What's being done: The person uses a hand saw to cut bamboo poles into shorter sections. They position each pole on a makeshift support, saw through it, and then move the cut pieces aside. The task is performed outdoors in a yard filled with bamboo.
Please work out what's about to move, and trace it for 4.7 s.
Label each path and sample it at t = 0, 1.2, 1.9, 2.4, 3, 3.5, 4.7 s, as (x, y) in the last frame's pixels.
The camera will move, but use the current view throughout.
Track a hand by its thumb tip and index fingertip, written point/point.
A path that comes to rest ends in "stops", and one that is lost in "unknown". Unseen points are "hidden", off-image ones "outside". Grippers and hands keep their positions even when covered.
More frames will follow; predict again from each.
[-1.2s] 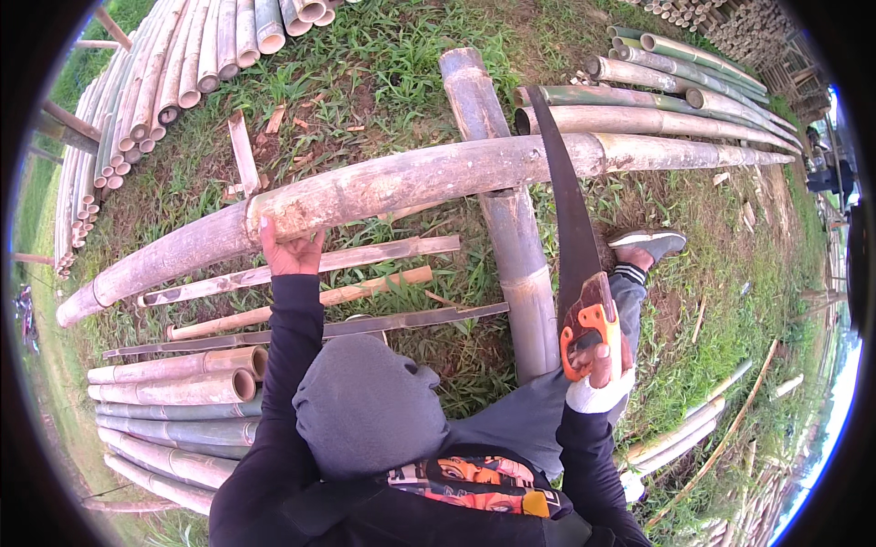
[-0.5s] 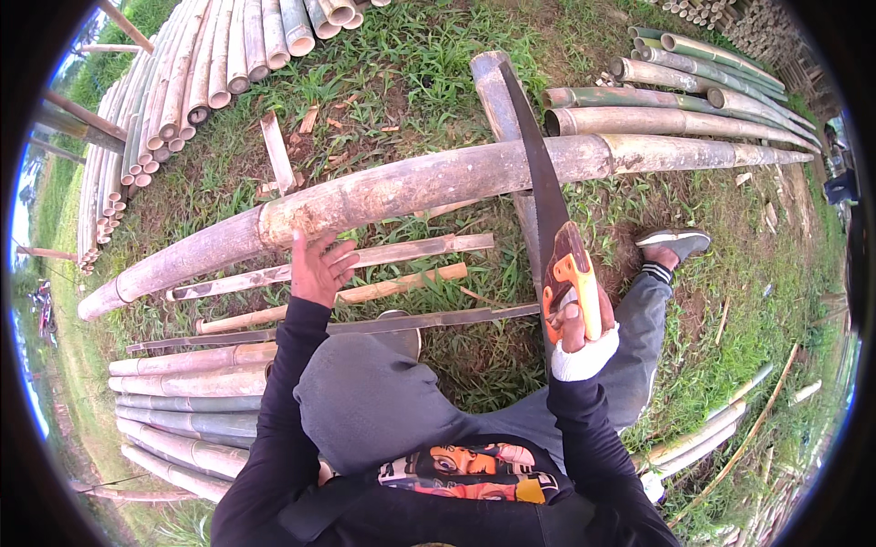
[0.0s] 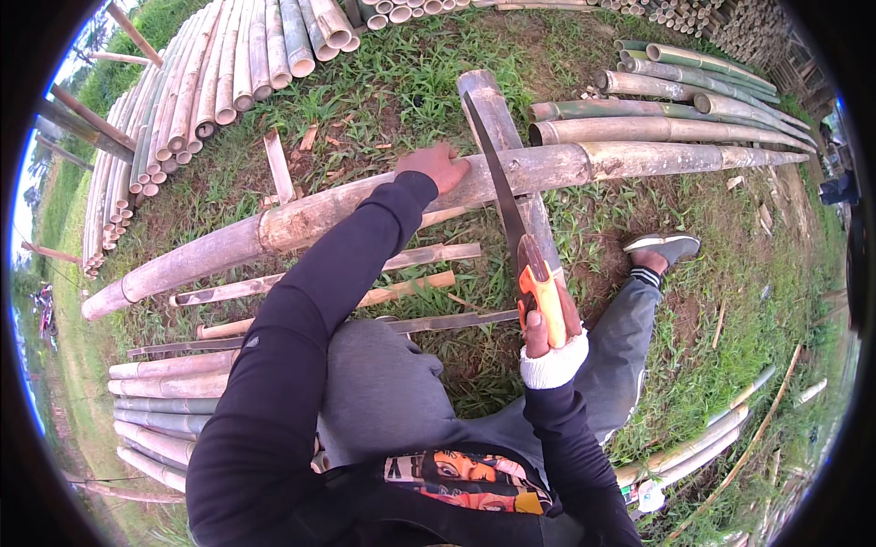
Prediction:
hand saw with orange handle: (520, 239) (516, 239) (528, 279) (504, 192) (522, 244) (538, 285) (515, 231)
left hand: (467, 164)/(449, 158) (478, 168)/(445, 157) (476, 169)/(449, 161) (401, 226)/(396, 156) (392, 222)/(380, 180) stops
right hand: (529, 310)/(550, 278) (538, 296)/(545, 273) (549, 356)/(561, 313) (527, 249)/(535, 232) (557, 309)/(556, 313) (566, 374)/(571, 370) (542, 297)/(548, 297)

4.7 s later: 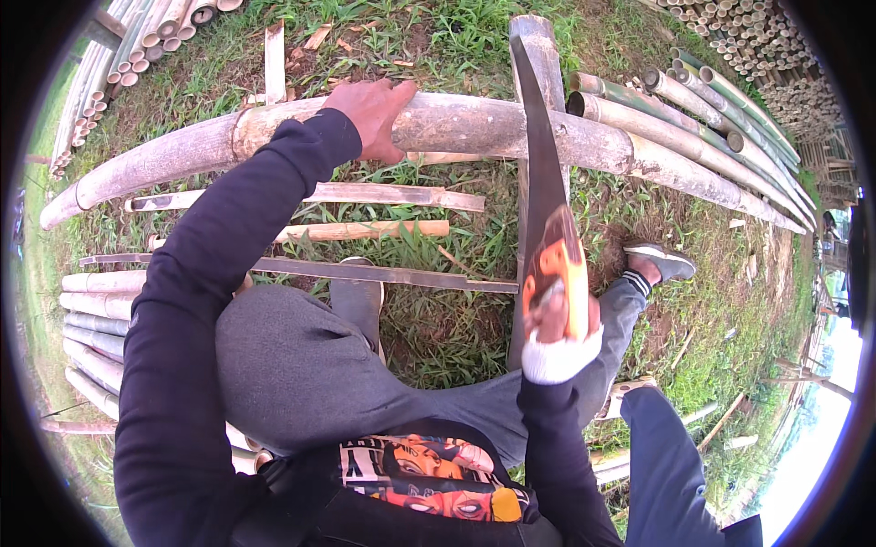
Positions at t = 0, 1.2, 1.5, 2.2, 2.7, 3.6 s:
hand saw with orange handle: (547, 205) (547, 133) (550, 238) (547, 278) (543, 271) (543, 114)
right hand: (560, 289)/(561, 288) (562, 200)/(564, 199) (558, 339)/(558, 336) (547, 383)/(545, 374) (541, 371)/(545, 366) (553, 141)/(554, 137)

